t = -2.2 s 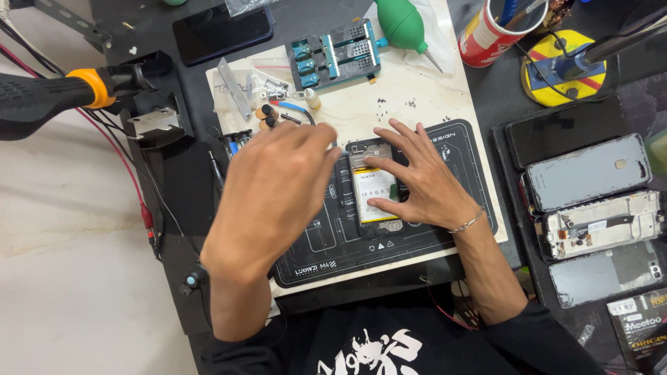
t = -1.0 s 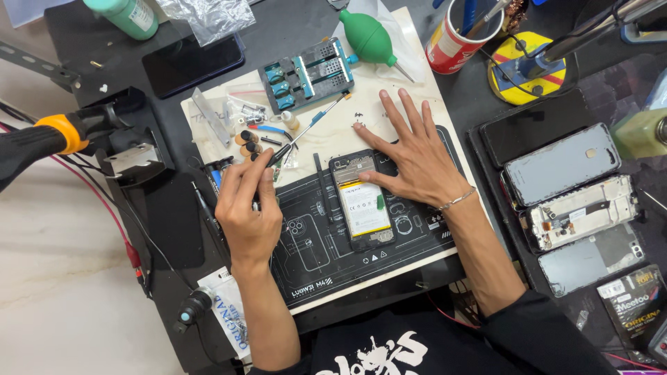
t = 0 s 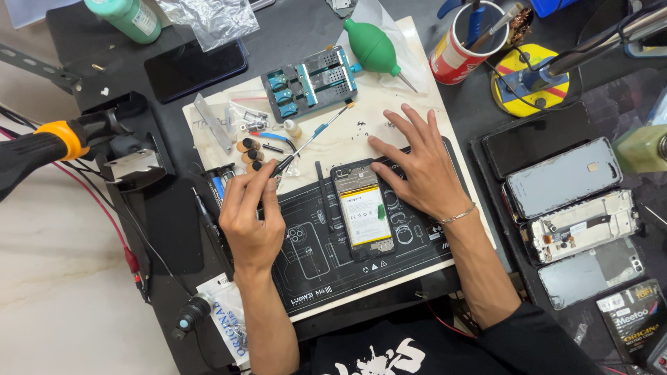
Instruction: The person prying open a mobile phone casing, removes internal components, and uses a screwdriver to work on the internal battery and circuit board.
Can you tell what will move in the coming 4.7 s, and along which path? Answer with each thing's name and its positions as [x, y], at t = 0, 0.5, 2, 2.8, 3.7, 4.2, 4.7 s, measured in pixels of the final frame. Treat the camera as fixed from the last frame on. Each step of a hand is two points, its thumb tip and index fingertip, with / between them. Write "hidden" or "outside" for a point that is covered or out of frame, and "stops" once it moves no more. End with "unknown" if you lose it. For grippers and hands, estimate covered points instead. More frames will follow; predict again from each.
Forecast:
right hand: [376, 170]/[372, 143] [363, 168]/[359, 134] [361, 164]/[353, 127] [363, 160]/[359, 120] [353, 163]/[347, 120] [351, 162]/[350, 116] [352, 155]/[357, 111]

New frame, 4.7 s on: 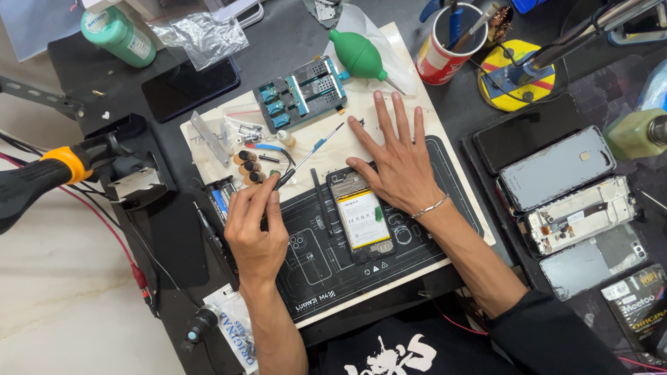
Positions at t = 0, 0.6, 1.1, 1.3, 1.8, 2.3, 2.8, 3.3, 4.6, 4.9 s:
precision screwdriver with blue tape: [291, 172] [293, 172] [292, 171] [293, 171] [294, 172] [294, 173] [294, 174] [296, 173] [283, 192] [288, 203]
left hand: [274, 192]/[274, 177] [274, 192]/[275, 177] [274, 192]/[275, 177] [275, 193]/[276, 177] [275, 193]/[276, 177] [275, 193]/[276, 178] [274, 196]/[275, 179] [280, 193]/[280, 176] [268, 204]/[265, 198] [276, 212]/[273, 206]
right hand: [348, 162]/[350, 119] [374, 175]/[376, 133] [369, 168]/[373, 126] [369, 168]/[375, 125] [383, 181]/[389, 139] [368, 179]/[370, 137] [358, 174]/[359, 134] [353, 167]/[355, 125] [359, 173]/[352, 145] [358, 186]/[353, 157]

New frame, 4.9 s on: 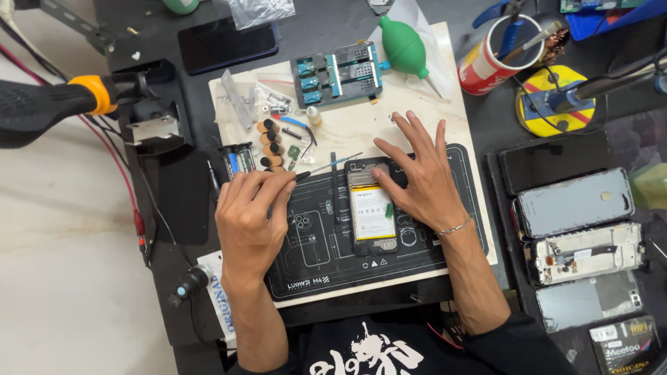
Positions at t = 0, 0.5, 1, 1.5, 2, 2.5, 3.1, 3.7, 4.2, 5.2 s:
precision screwdriver with blue tape: [305, 175] [301, 188] [318, 174] hidden hidden hidden hidden hidden [402, 159] [394, 128]
left hand: [291, 182]/[290, 174] [280, 198]/[286, 186] [312, 189]/[315, 184] [347, 186]/[349, 170] [349, 180]/[348, 166] [355, 175]/[355, 165] [354, 174]/[355, 162] [358, 175]/[367, 152] [350, 191]/[379, 146] [370, 176]/[391, 142]
right hand: [374, 175]/[375, 145] [374, 181]/[376, 157] [375, 180]/[377, 159] [381, 182]/[379, 156] [382, 182]/[382, 155] [382, 181]/[384, 156] [384, 182]/[387, 159] [385, 181]/[386, 158] [385, 181]/[384, 152] [382, 182]/[384, 149]

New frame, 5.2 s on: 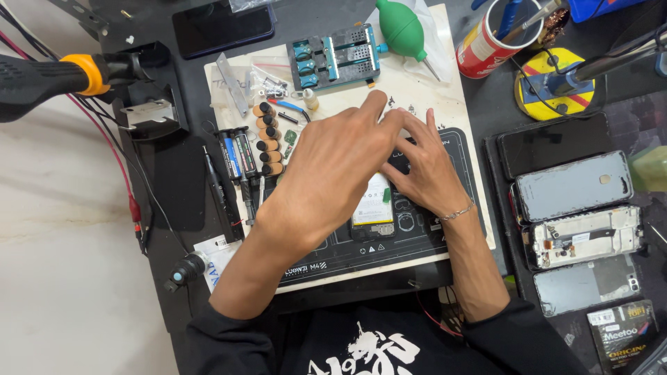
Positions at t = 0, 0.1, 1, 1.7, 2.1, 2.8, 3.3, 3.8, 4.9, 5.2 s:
left hand: [365, 156]/[387, 120] [360, 159]/[377, 121] [365, 159]/[381, 124] [361, 157]/[382, 120] [361, 158]/[382, 123] [346, 155]/[371, 116] [349, 142]/[369, 111] [348, 155]/[372, 121] [357, 127]/[361, 101] [371, 114]/[350, 102]
right hand: [379, 169]/[381, 135] [377, 169]/[381, 136] [379, 170]/[378, 134] [379, 170]/[379, 132] [381, 226]/[376, 148] [381, 249]/[368, 165] [380, 246]/[370, 163] [372, 221]/[361, 155] [365, 210]/[357, 154] [365, 213]/[358, 156]

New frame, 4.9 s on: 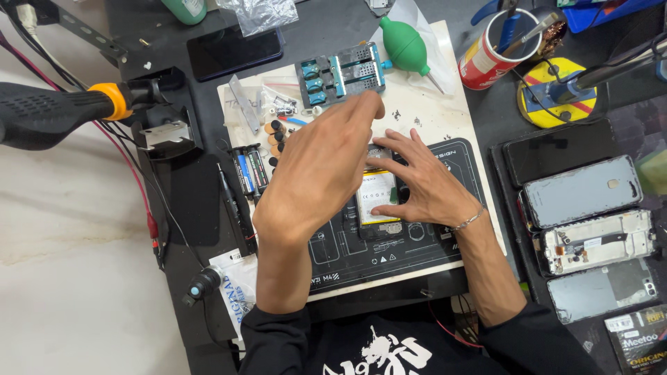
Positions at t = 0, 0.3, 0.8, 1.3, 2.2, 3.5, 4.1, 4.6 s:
left hand: [366, 134]/[369, 109] [378, 122]/[359, 111] [383, 120]/[370, 122] [381, 127]/[363, 121] [377, 123]/[360, 116] [351, 138]/[370, 109] [351, 141]/[359, 110] [357, 138]/[357, 110]

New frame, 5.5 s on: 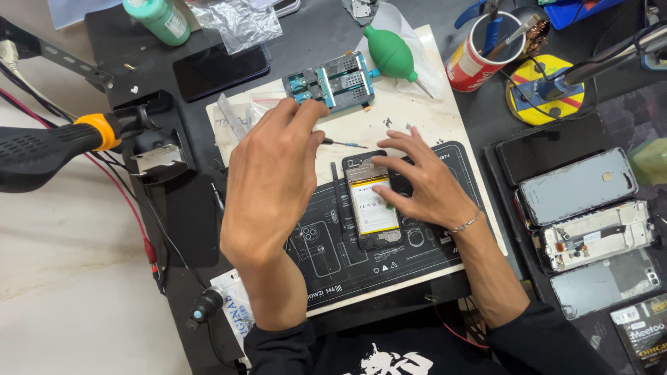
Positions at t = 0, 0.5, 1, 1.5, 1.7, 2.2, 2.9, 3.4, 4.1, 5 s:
precision screwdriver with blue tape: [326, 141] [340, 122] [345, 123] [341, 123] [339, 122] [328, 126] [338, 151] [324, 148] hidden hidden
left hand: [319, 136]/[319, 114] [319, 128]/[342, 103] [322, 133]/[347, 106] [318, 128]/[339, 105] [317, 128]/[336, 104] [322, 123]/[324, 105] [347, 127]/[343, 105] [329, 121]/[324, 101] [368, 124]/[363, 109] [377, 150]/[397, 118]
right hand: [377, 192]/[373, 163] [378, 170]/[381, 136] [367, 171]/[373, 131] [370, 169]/[370, 134] [371, 168]/[369, 134] [374, 166]/[376, 130] [369, 185]/[369, 150] [372, 185]/[373, 151] [376, 183]/[379, 154] [380, 182]/[383, 152]

